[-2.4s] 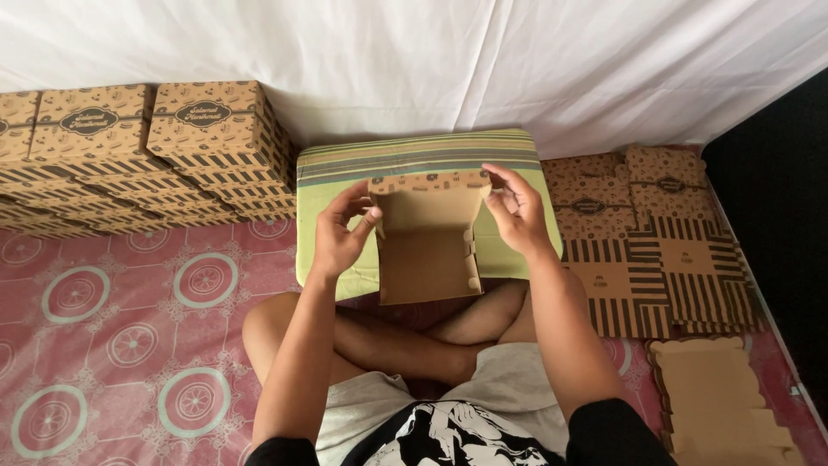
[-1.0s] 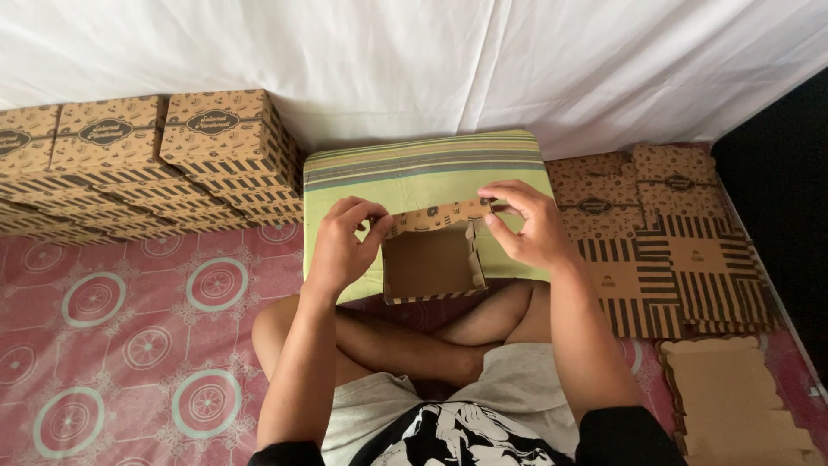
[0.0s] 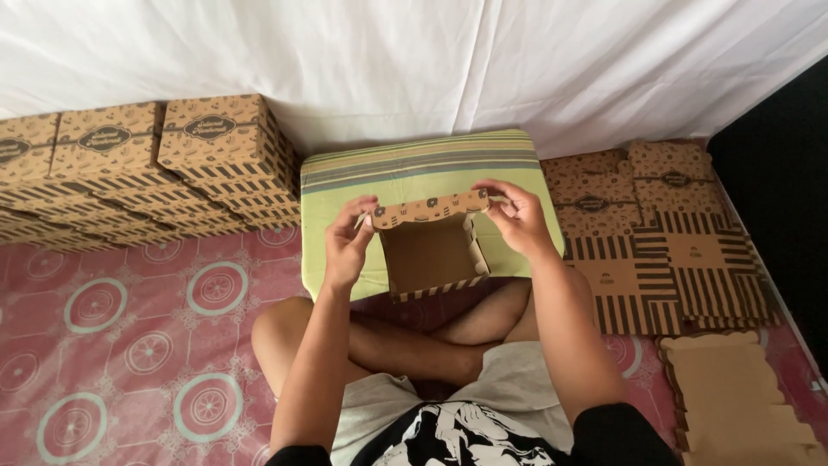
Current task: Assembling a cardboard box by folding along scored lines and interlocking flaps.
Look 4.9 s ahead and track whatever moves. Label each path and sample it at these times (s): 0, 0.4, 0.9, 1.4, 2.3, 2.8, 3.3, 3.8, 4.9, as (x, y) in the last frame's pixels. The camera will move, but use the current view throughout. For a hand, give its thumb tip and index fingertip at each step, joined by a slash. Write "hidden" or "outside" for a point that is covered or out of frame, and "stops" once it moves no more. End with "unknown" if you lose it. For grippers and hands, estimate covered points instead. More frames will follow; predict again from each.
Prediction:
printed brown cardboard box: (432, 242) (429, 237) (446, 254) (446, 254) (436, 247) (431, 233) (435, 223) (437, 236) (437, 238)
left hand: (373, 216)/(376, 205) (376, 199)/(379, 197) (392, 234)/(381, 208) (393, 246)/(379, 221) (368, 217)/(368, 206) (379, 234)/(379, 220) (385, 215)/(366, 193) (383, 231)/(384, 217) (401, 276)/(384, 248)
right hand: (481, 207)/(478, 185) (480, 186)/(478, 175) (484, 225)/(473, 197) (507, 207)/(497, 192) (492, 204)/(495, 192) (490, 212)/(480, 203) (478, 205)/(476, 190) (486, 220)/(487, 211) (478, 251)/(490, 230)

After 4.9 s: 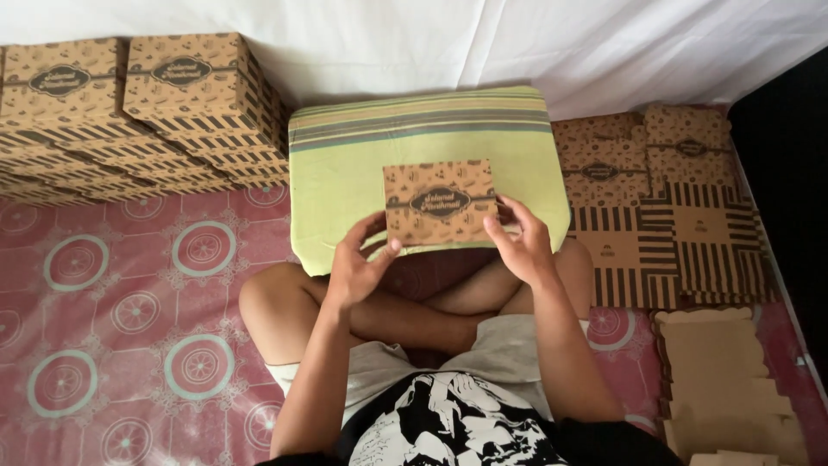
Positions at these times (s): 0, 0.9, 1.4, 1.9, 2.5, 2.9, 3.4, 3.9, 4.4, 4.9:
printed brown cardboard box: (440, 206) (436, 194) (437, 191) (434, 183) (433, 184) (434, 181) (433, 181) (432, 182) (431, 184) (433, 189)
left hand: (401, 244)/(384, 214) (396, 234)/(373, 212) (407, 230)/(390, 200) (414, 219)/(392, 197) (427, 217)/(398, 196) (433, 220)/(403, 195) (397, 213)/(381, 202) (396, 215)/(382, 208) (389, 164)/(361, 152) (408, 167)/(383, 143)
right hand: (483, 220)/(496, 198) (485, 219)/(496, 203) (482, 229)/(499, 198) (474, 216)/(486, 210) (478, 215)/(484, 211) (480, 218)/(493, 217) (487, 210)/(494, 211) (484, 212)/(492, 199) (461, 171)/(487, 145) (460, 171)/(476, 138)

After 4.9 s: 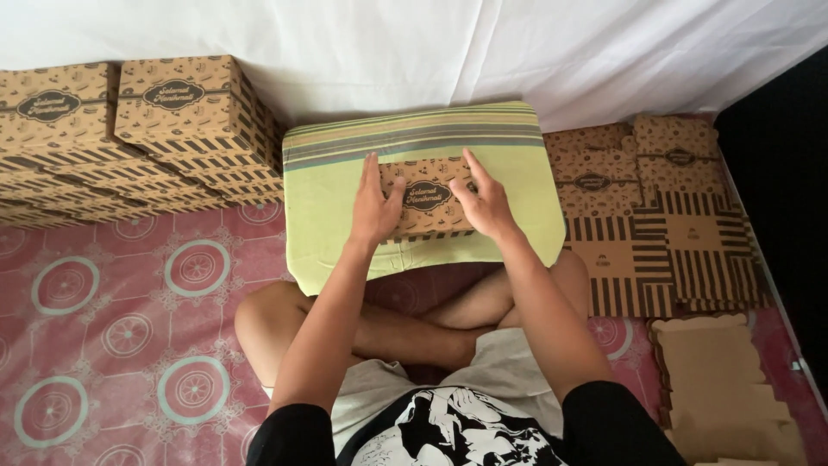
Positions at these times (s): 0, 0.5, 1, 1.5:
printed brown cardboard box: (426, 198) (426, 198) (426, 196) (390, 255)
left hand: (400, 177)/(374, 154) (398, 176)/(378, 152) (399, 174)/(369, 155) (383, 309)/(342, 288)
right hand: (451, 180)/(466, 146) (449, 186)/(471, 149) (450, 185)/(474, 157) (419, 251)/(441, 215)

